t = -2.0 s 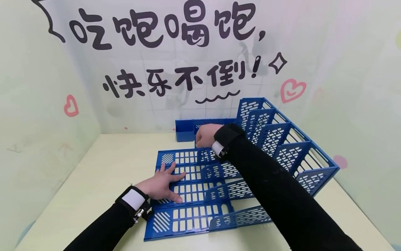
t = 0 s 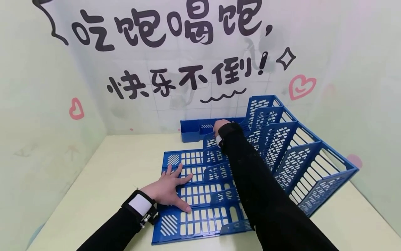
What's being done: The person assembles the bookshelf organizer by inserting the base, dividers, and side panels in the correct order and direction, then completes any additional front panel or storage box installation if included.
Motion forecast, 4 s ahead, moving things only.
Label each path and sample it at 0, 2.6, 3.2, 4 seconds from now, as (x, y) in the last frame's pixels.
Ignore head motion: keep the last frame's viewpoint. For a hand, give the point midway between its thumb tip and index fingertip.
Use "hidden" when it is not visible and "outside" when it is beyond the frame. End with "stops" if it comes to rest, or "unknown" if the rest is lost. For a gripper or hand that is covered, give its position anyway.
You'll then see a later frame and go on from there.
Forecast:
blue file rack base with dividers: (282, 159) (268, 157) (270, 160) (272, 167)
right hand: (209, 134) (209, 189) unknown

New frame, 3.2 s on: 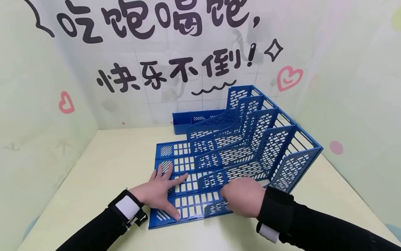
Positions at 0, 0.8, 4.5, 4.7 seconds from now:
blue file rack base with dividers: (256, 148) (256, 152) (216, 185) (215, 186)
blue slotted back panel: (186, 178) (185, 181) (211, 95) (215, 95)
left hand: (180, 191) (178, 191) (155, 128) (149, 117)

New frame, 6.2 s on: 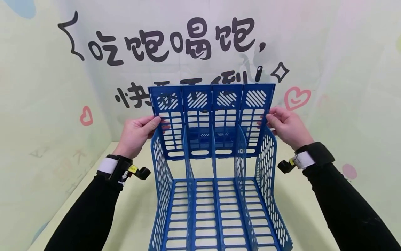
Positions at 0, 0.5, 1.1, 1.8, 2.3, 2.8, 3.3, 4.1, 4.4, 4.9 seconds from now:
blue slotted back panel: (212, 123) (215, 126) (215, 126) (218, 128) (216, 133) (218, 140) (219, 145) (217, 152) stops
left hand: (158, 117) (158, 109) (161, 89) (165, 93) (166, 99) (172, 107) (174, 115) (169, 124) (173, 123) (177, 132)
right hand: (259, 116) (261, 112) (257, 88) (256, 91) (256, 97) (256, 109) (255, 116) (253, 125) (250, 124) (250, 130)

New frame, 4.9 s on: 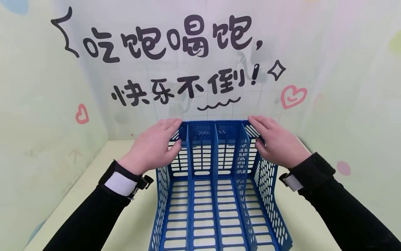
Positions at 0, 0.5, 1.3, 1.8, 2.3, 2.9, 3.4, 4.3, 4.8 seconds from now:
blue file rack base with dividers: (217, 200) (217, 200) (215, 201) (214, 192) (201, 182) (201, 180) (195, 185) (189, 172) (186, 169)
blue slotted back panel: (216, 150) (216, 150) (214, 152) (206, 149) (175, 155) (173, 157) (164, 162) (155, 154) (153, 153)
left hand: (175, 130) (174, 130) (161, 151) (154, 153) (136, 167) (160, 138) (152, 150) (146, 137) (147, 138)
right hand: (247, 128) (248, 129) (266, 203) (270, 203) (253, 168) (253, 189) (236, 188) (222, 163) (230, 145)

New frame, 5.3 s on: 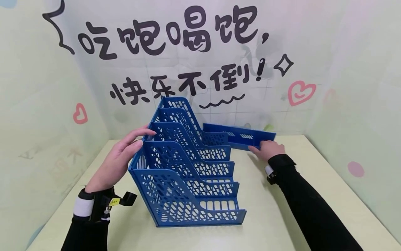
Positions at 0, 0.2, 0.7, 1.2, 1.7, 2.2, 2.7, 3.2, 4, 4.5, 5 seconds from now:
blue front panel with storage box: (239, 138) (259, 142) (289, 151) (292, 165) (284, 178) (286, 177) (275, 177) hidden (228, 166) (225, 168) (223, 167)
right hand: (250, 151) (268, 153) (301, 156) (308, 160) (286, 159) (269, 166) (262, 183) (249, 171) (239, 173) stops

